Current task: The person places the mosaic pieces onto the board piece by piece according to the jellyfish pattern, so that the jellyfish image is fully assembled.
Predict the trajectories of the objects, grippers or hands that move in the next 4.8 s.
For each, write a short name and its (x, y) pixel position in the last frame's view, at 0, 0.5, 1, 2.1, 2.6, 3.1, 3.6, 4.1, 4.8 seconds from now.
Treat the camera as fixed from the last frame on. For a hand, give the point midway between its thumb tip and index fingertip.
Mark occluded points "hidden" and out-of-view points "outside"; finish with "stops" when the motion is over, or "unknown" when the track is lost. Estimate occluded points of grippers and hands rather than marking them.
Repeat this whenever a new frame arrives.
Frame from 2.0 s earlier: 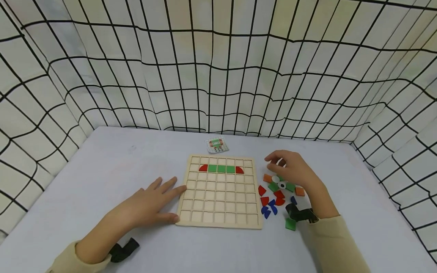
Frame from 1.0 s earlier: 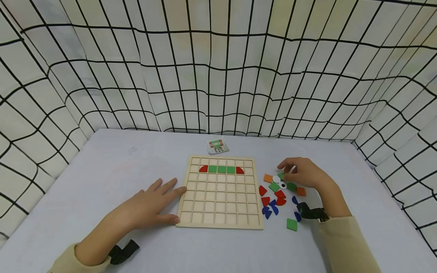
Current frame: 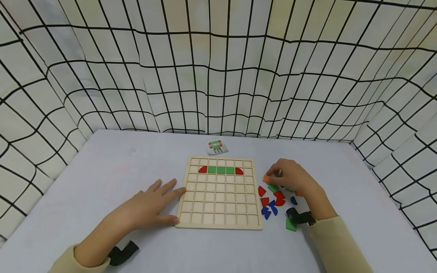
orange square tile: (266, 179) (262, 179) (247, 181) (242, 179) stops
red quarter-circle tile: (262, 191) (262, 191) (262, 191) (262, 191) (262, 191) (262, 191) (262, 191) (261, 190) (257, 183)
right hand: (258, 178) (254, 177) (240, 181) (236, 181) (234, 183) (247, 173) (253, 179) (251, 190) (248, 183)

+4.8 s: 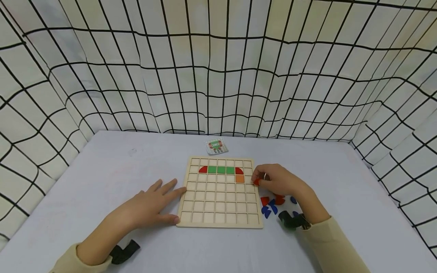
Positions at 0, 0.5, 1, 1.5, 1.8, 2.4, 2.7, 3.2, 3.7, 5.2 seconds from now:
red quarter-circle tile: (257, 182) (246, 186) (240, 187) stops
green square tile: (282, 176) (282, 176) (282, 176) (282, 176) (282, 176) (282, 176) (282, 176) (279, 176) (280, 177) (230, 186)
right hand: (247, 183) (238, 183) (233, 182) (233, 188) (242, 178) (262, 169) (268, 170) (269, 174) (271, 175) (222, 185)

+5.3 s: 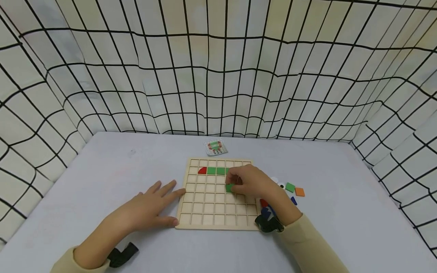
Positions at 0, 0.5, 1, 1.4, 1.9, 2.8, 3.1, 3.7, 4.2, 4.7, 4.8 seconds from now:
green square tile: (273, 189) (273, 189) (273, 189) (273, 189) (273, 189) (272, 189) (271, 189) (265, 188) (251, 179) (236, 181) (233, 183)
right hand: (221, 186) (221, 187) (223, 185) (238, 174) (255, 176) (259, 185) (259, 185) (259, 188) (244, 179) (228, 180) (226, 182)

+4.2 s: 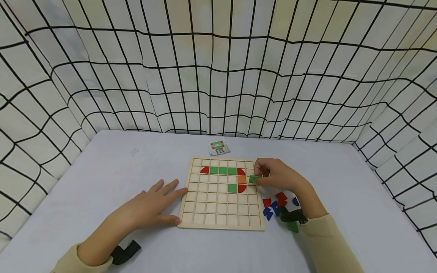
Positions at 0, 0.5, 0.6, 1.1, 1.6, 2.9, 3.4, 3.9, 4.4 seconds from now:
green square tile: (253, 179) (238, 181) (235, 183) (228, 188) (224, 185) stops
right hand: (247, 179) (231, 180) (228, 181) (221, 187) (219, 184) (235, 176) (260, 174) (277, 182) (285, 189)

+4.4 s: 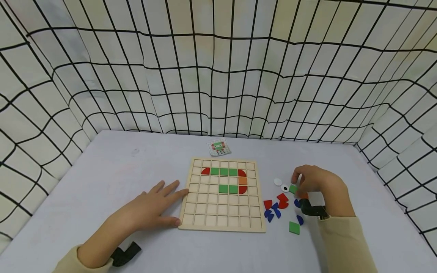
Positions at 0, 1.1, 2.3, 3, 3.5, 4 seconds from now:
green square tile: (293, 189) (280, 184) (214, 187) stops
right hand: (286, 190) (270, 181) (207, 185) (205, 186) (245, 181) (286, 194)

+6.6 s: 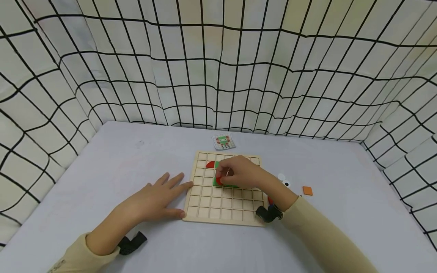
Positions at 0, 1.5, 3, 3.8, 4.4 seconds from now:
red quarter-circle tile: (220, 180) (208, 180) stops
orange square tile: (307, 190) (307, 190) hidden (303, 188) (270, 165)
right hand: (212, 179) (206, 180) (275, 187) (292, 190) (261, 166)

